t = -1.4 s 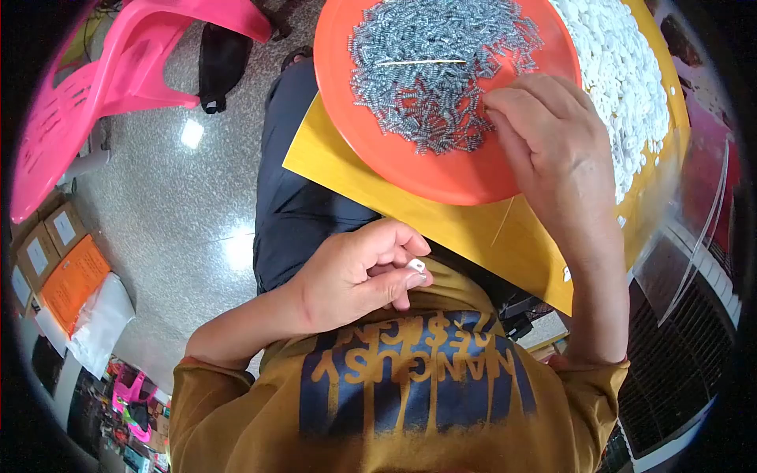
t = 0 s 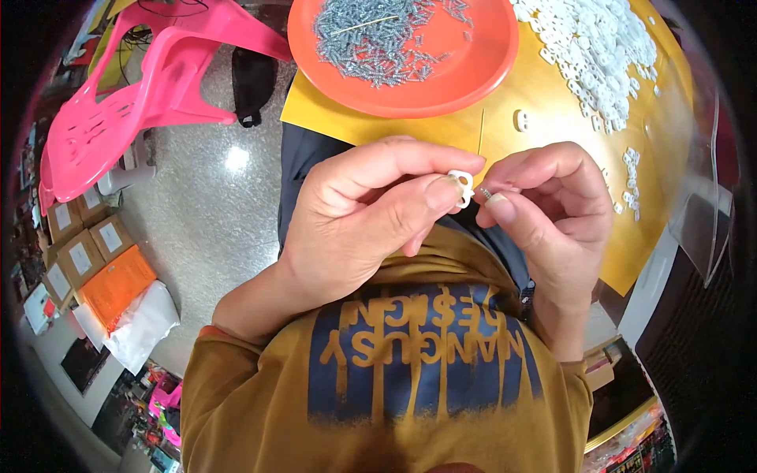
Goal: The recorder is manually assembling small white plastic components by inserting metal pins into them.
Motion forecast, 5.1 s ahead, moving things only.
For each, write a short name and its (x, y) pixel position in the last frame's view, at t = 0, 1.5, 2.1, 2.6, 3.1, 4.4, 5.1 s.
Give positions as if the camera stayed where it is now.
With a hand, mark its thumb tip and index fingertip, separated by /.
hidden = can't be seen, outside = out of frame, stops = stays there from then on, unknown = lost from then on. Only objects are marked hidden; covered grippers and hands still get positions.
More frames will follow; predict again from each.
white two-hole plastic plunger: (461, 188) (473, 200) (469, 186) (465, 201) (450, 180) (505, 216) (503, 220)
small metal spring: (485, 194) (478, 203) (487, 196) (476, 207) (464, 182) (523, 215) (514, 223)
white oval plastic housing: (520, 119) (520, 119) (520, 119) (520, 119) (520, 119) (545, 209) (538, 228)
left hand: (446, 189)/(471, 163) (451, 209)/(475, 181) (458, 189)/(474, 165) (447, 209)/(466, 190) (440, 178)/(451, 163) (495, 215)/(515, 189) (491, 218)/(515, 199)
right hand: (495, 202)/(520, 180) (488, 222)/(503, 213) (494, 213)/(506, 199) (485, 218)/(493, 214) (550, 156)/(561, 138) (561, 209)/(545, 189) (547, 236)/(537, 188)

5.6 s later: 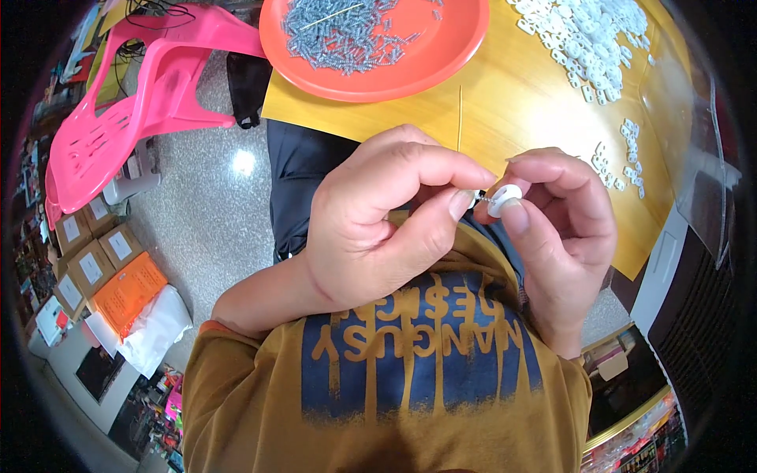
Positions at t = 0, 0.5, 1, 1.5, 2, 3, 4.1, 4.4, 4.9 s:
white two-hole plastic plunger: (473, 197) (468, 200) (470, 200) (476, 207) (478, 200) (484, 209) (501, 219) (504, 215) (516, 244)
white oval plastic housing: (504, 200) (500, 204) (501, 202) (492, 207) (497, 198) (502, 210) (527, 214) (528, 213) (532, 233)
left hand: (456, 198)/(479, 178) (456, 203)/(476, 182) (451, 203)/(471, 180) (456, 206)/(476, 184) (466, 217)/(478, 184) (471, 227)/(480, 193) (479, 233)/(501, 182) (489, 235)/(513, 176) (491, 254)/(519, 200)
right hand: (507, 210)/(519, 166) (504, 224)/(517, 189) (501, 221)/(515, 188) (496, 226)/(508, 190) (507, 220)/(512, 183) (503, 225)/(505, 187) (525, 227)/(523, 186) (520, 234)/(535, 194) (513, 266)/(536, 211)

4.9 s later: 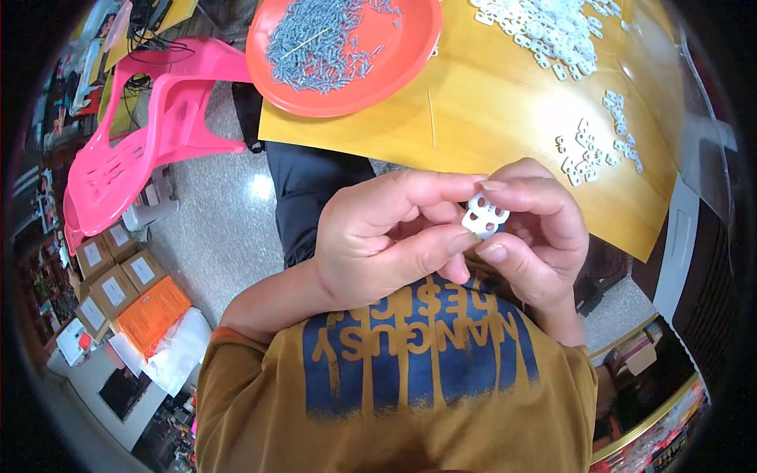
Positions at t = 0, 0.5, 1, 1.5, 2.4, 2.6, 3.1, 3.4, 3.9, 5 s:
white two-hole plastic plunger: (479, 223) (484, 222) (492, 229) (483, 223) (490, 184) outside hidden hidden hidden hidden
white oval plastic housing: (488, 209) (487, 209) (494, 216) (485, 218) (493, 179) outside hidden hidden hidden hidden
white two-hole plastic plunger: (583, 125) (583, 125) (583, 125) (583, 125) (583, 125) (583, 125) (583, 125) (583, 125) hidden (416, 175)
left hand: (459, 237)/(477, 180) (474, 237)/(486, 190) (472, 242)/(476, 199) (469, 243)/(483, 201) (471, 177)/(486, 161) outside (531, 31)/(529, 24) (576, 133)/(585, 124) (578, 129)/(579, 116) (409, 183)/(413, 166)
right hand: (480, 247)/(490, 187) (493, 242)/(497, 189) (504, 252)/(496, 193) (515, 248)/(497, 209) (498, 207)/(522, 164) (564, 207)/(581, 187) (563, 212)/(587, 195) (558, 212)/(581, 196) (558, 212)/(584, 191) (409, 44)/(399, 30)

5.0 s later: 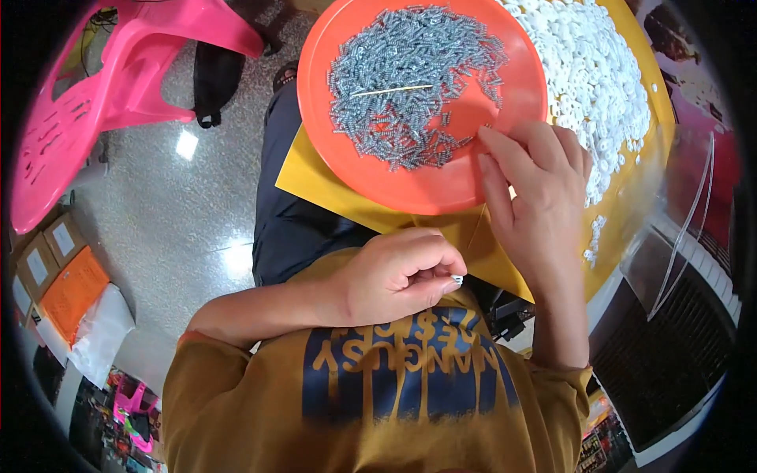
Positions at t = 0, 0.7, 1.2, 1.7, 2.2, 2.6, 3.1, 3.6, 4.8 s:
white two-hole plastic plunger: (457, 280) (459, 273) (459, 271) (455, 281) (471, 284) (480, 307) (477, 313) (478, 309) (475, 287)
small metal spring: hidden (464, 152) (464, 152) (479, 174) (485, 287) (488, 306) (483, 309) (484, 307) (463, 280)
left hand: (448, 286)/(456, 272) (449, 277)/(458, 268) (448, 275)/(457, 265) (443, 280)/(451, 275) (460, 285)/(473, 267) (468, 307)/(482, 291) (460, 316)/(475, 301) (462, 312)/(479, 299) (467, 288)/(472, 272)
right hand: (502, 156)/(501, 136) (495, 159)/(490, 146) (485, 155)/(487, 149) (492, 188)/(498, 181) (491, 295)/(516, 284) (490, 315)/(514, 304) (492, 315)/(502, 320) (486, 319)/(504, 311) (550, 288)/(560, 289)

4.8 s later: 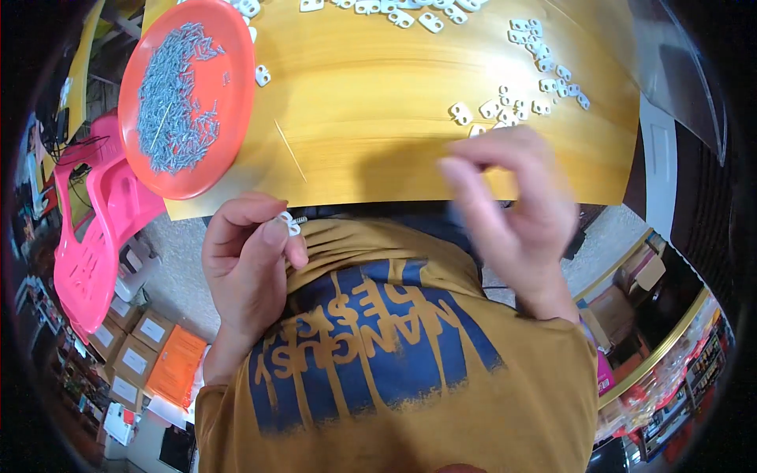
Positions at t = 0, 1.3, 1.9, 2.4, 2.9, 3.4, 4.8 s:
white two-hole plastic plunger: (290, 223) (300, 216) (268, 223) (244, 245) (250, 240) (259, 243) (274, 241)
small metal spring: (300, 220) (312, 211) (285, 222) (255, 243) (260, 238) (272, 241) (285, 239)
white oval plastic housing: hidden outside (354, 174) (315, 202) (292, 220) (294, 220) (311, 226)
left hand: (271, 230)/(272, 210) (288, 220)/(288, 202) (247, 225)/(257, 194) (226, 246)/(236, 216) (232, 241)/(235, 214) (244, 245)/(247, 218) (257, 243)/(262, 218)
right hand: (455, 167)/(467, 159) (442, 0)/outside (372, 156)/(343, 135) (315, 186)/(308, 164) (304, 204)/(278, 188) (308, 256)/(294, 194) (333, 255)/(307, 223)

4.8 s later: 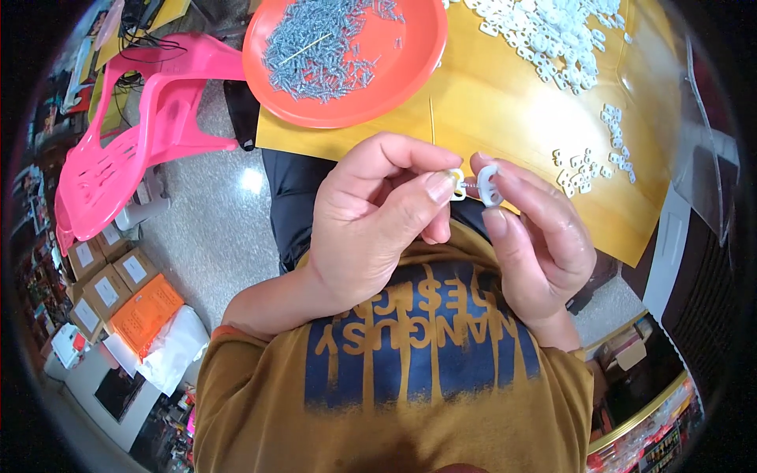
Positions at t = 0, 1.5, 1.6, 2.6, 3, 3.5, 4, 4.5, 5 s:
white two-hole plastic plunger: (457, 184) (486, 216) (486, 216) (506, 238) (494, 210) (509, 45) hidden hidden hidden
white oval plastic housing: (488, 186) (497, 204) (497, 204) (513, 231) (497, 207) (512, 40) hidden hidden hidden
white two-hole plastic plunger: (557, 157) (557, 157) (557, 157) (557, 157) (557, 157) (557, 157) (557, 157) (534, 162) (506, 168)
left hand: (440, 180)/(450, 162) (468, 223)/(485, 172) (470, 225)/(487, 174) (486, 250)/(498, 215) (477, 221)/(489, 195) (500, 22)/(498, 22) outside (539, 158)/(557, 151) (499, 175)/(515, 160)
right hand: (486, 217)/(499, 180) (481, 230)/(498, 185) (481, 230)/(498, 186) (513, 249)/(522, 205) (506, 218)/(518, 196) (540, 195)/(566, 164) (607, 228)/(617, 212) (599, 218)/(607, 204) (591, 182)/(603, 165)

